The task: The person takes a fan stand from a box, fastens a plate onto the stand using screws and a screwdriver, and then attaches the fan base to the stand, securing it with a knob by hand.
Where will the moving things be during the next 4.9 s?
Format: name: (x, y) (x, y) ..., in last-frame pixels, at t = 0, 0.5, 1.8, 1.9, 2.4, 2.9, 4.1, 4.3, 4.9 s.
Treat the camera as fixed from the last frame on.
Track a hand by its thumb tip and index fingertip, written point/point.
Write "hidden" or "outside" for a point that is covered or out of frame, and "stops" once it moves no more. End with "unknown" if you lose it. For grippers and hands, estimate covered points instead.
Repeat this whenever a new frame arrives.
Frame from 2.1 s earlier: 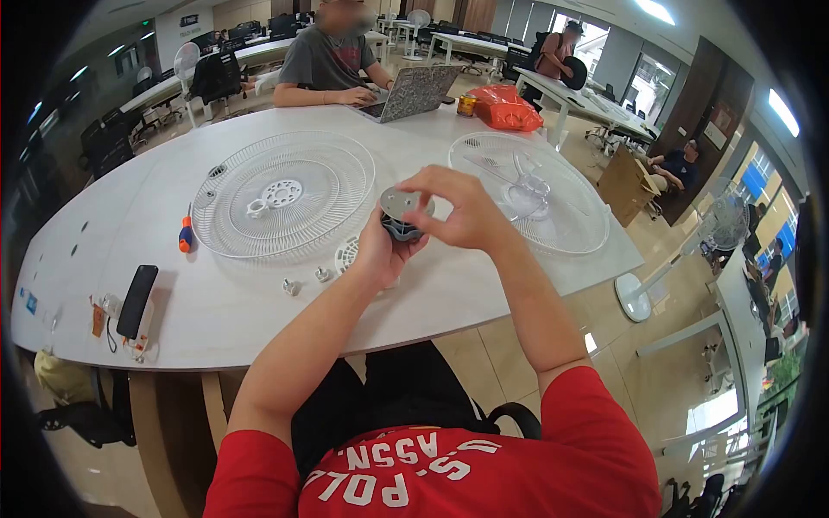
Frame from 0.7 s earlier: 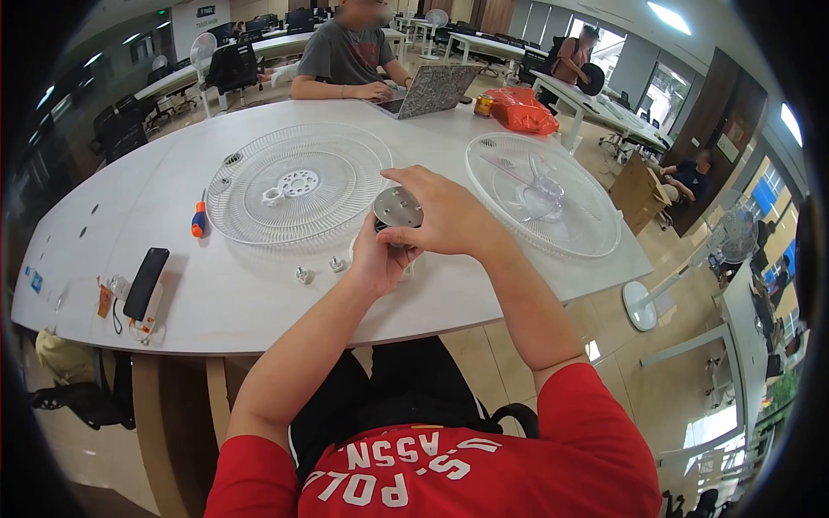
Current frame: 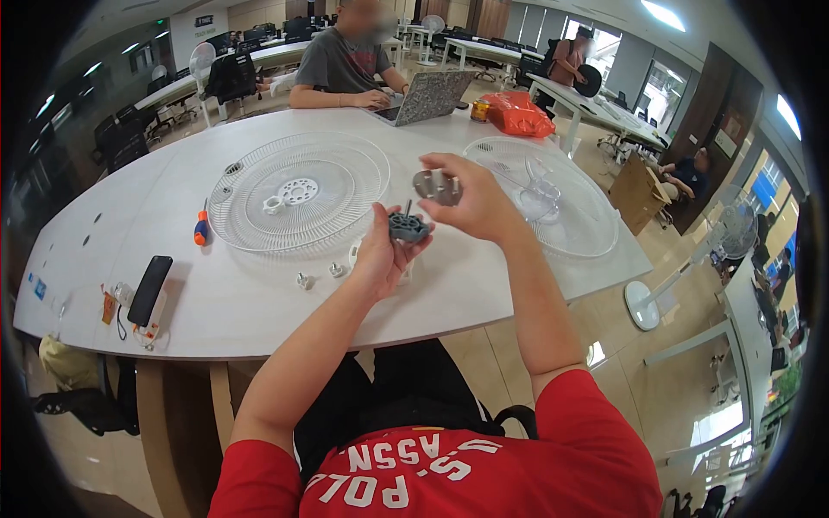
round metal plate: (438, 186) (478, 246) (477, 255) (478, 256) (458, 233) (436, 208) (412, 221) stops
dark star-shaped knob: (408, 228) (439, 252) (439, 214) (444, 206) (413, 239) (380, 297) (383, 260) (405, 263) (362, 256)
left hand: (382, 205)/(413, 209) (454, 244)/(445, 240) (440, 205)/(435, 202) (445, 199)/(439, 196) (413, 231)/(411, 223) (379, 298)/(379, 287) (375, 255)/(373, 249) (402, 253)/(397, 244) (355, 247)/(372, 234)
right hand: (426, 212)/(426, 163) (472, 266)/(474, 224) (469, 272)/(473, 240) (470, 272)/(475, 240) (471, 274)/(460, 249) (449, 181)/(441, 166) (409, 240)/(373, 259) (424, 241)/(392, 242) (356, 268)/(359, 235)

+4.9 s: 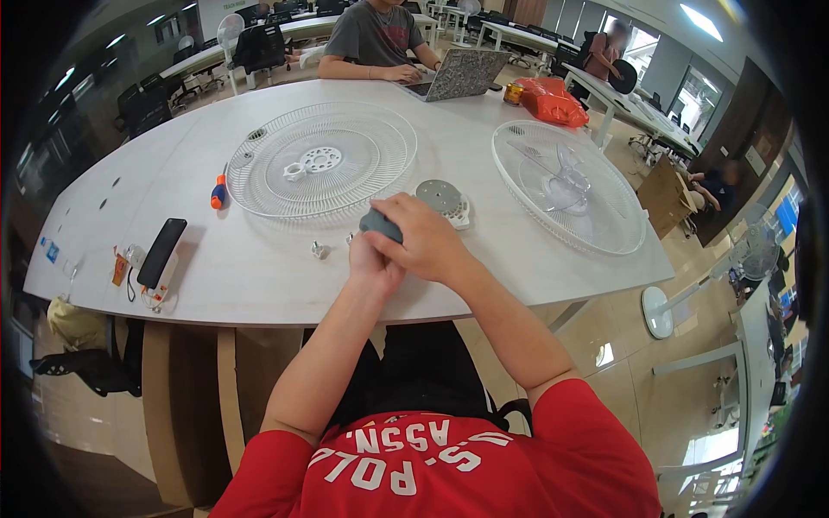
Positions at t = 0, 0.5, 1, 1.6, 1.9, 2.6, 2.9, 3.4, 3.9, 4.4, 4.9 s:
dark star-shaped knob: (381, 228) (480, 232) (418, 256) hidden hidden (399, 238) stops
bunch of small screws: hidden (380, 237) (337, 243) (339, 251) (336, 251) (353, 196) (385, 182) (384, 188) (385, 188) (389, 185) (392, 189)
left hand: (375, 218)/(393, 207) (370, 225)/(395, 208) (320, 225)/(352, 215) (314, 232)/(351, 222) (311, 233)/(347, 222) (350, 178)/(375, 171) (391, 171)/(409, 166) (381, 171)/(408, 169) (381, 171)/(408, 170) (381, 162)/(415, 169) (379, 163)/(413, 170)
right hand: (373, 240)/(379, 206) (496, 215)/(471, 209) (406, 274)/(424, 245) (355, 245)/(349, 234) (345, 252)/(335, 247) (414, 177)/(416, 170) (449, 179)/(450, 175) (451, 184)/(448, 181) (420, 184)/(417, 174) (402, 195)/(404, 186) (408, 198)/(407, 191)

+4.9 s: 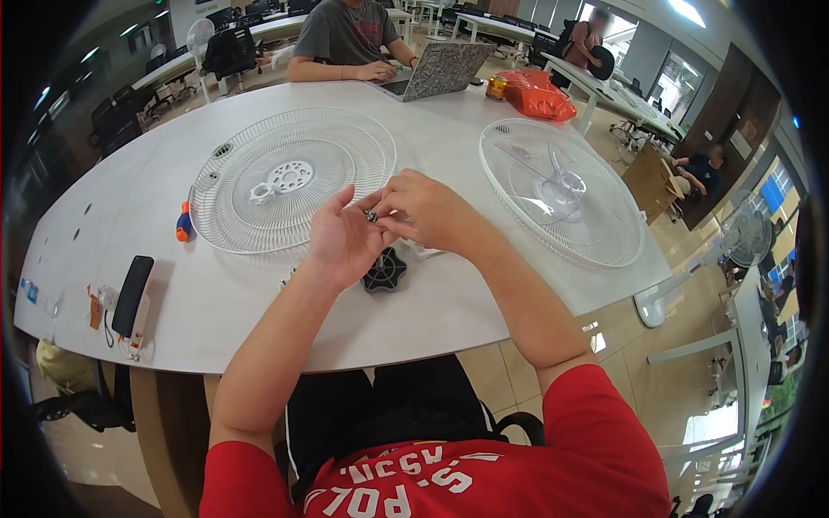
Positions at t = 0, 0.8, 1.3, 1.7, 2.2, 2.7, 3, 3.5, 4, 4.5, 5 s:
left hand: (353, 187)/(394, 192) (362, 187)/(405, 194) (359, 185)/(401, 194) (346, 189)/(379, 186) (343, 188)/(375, 185) (342, 187)/(376, 184) (343, 185)/(379, 186) (350, 183)/(394, 193) (344, 185)/(382, 189) (350, 186)/(384, 190) (325, 281)/(332, 284)
right hand: (389, 227)/(388, 219) (398, 226)/(398, 217) (400, 211)/(401, 201) (422, 202)/(415, 194) (409, 211)/(410, 203) (406, 217)/(409, 208) (392, 200)/(388, 191) (391, 211)/(387, 202) (436, 227)/(434, 219) (423, 194)/(424, 191) (423, 202)/(421, 199)

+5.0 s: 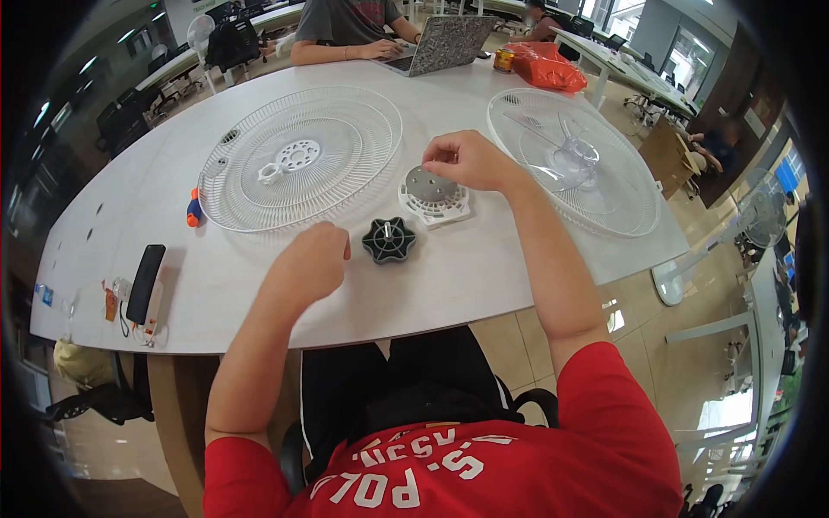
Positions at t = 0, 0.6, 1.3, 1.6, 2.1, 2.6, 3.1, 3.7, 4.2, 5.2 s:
white fan stand tube: hidden hidden hidden hidden (248, 433) (248, 433) (248, 433) (261, 425) (248, 427) (155, 412)
left hand: (332, 253)/(339, 256) (335, 272)/(339, 260) (323, 291)/(323, 275) (216, 391)/(206, 382) (257, 476)/(251, 469) (257, 468)/(266, 464) (256, 447)/(245, 441) (270, 443)/(258, 437) (265, 448)/(252, 441) (239, 441)/(216, 408)
right hand: (429, 170)/(428, 167) (426, 175)/(426, 173) (422, 168)/(425, 167) (316, 306)/(316, 302) (245, 441)/(220, 432) (251, 439)/(221, 432) (245, 438)/(219, 431) (242, 436)/(220, 431) (242, 436)/(219, 431) (182, 457)/(146, 412)

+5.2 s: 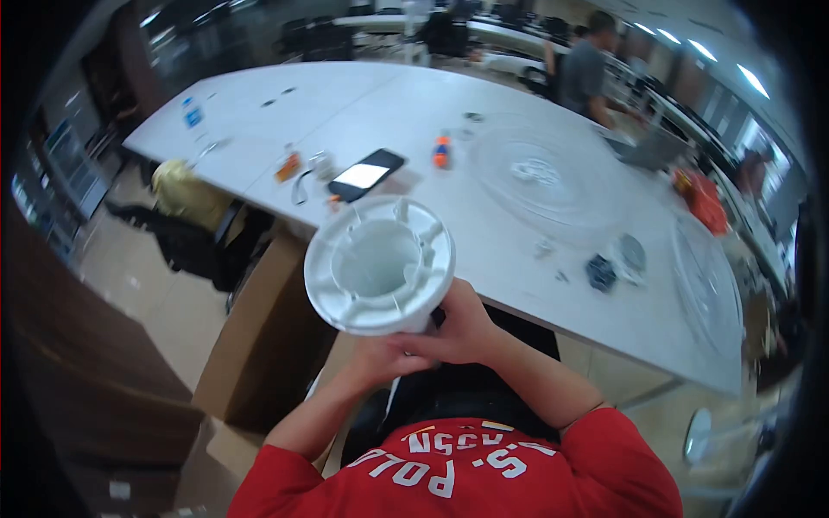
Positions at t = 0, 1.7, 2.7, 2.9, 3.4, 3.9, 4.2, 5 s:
white fan stand tube: (386, 285) hidden (591, 459) (595, 427) (607, 417) (624, 354) (647, 355) (649, 329)

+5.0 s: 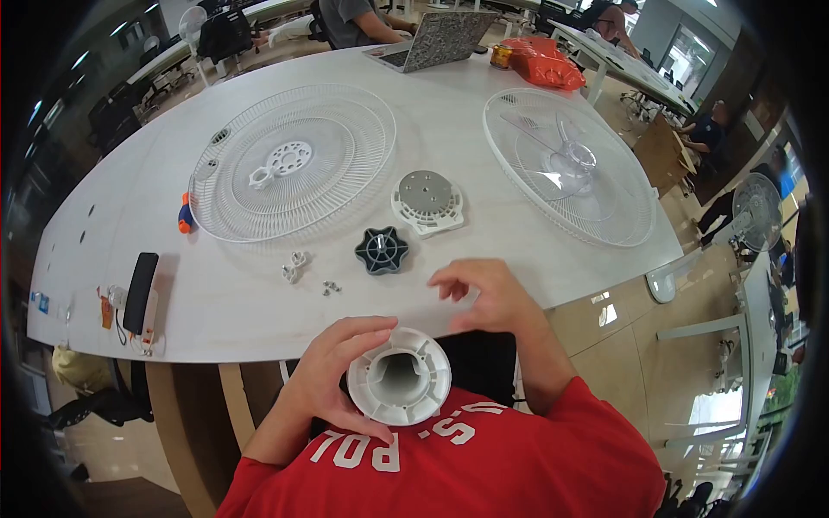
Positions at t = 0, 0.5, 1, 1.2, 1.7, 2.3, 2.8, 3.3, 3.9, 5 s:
round metal plate: (425, 192) (424, 191) (427, 187) (438, 204) (460, 418) (437, 457) (436, 449) (424, 446) (392, 413) (199, 361)
white fan stand tube: (399, 377) (401, 377) (397, 370) (404, 361) (447, 452) (433, 458) (431, 452) (414, 442) (391, 426) (243, 419)
left hand: (394, 437)/(390, 329) (372, 424)/(397, 320) (381, 422)/(400, 322) (402, 414)/(389, 310) (422, 471)/(447, 371) (394, 406)/(465, 385) (373, 381)/(463, 394) unknown
right hand: (443, 334)/(435, 282) (421, 215)/(423, 161) (419, 215)/(423, 150) (432, 248)/(435, 163) (479, 464)/(455, 397) (455, 499)/(415, 461) (461, 490)/(419, 453) (452, 482)/(416, 439) (395, 366)/(376, 342) (177, 233)/(177, 219)

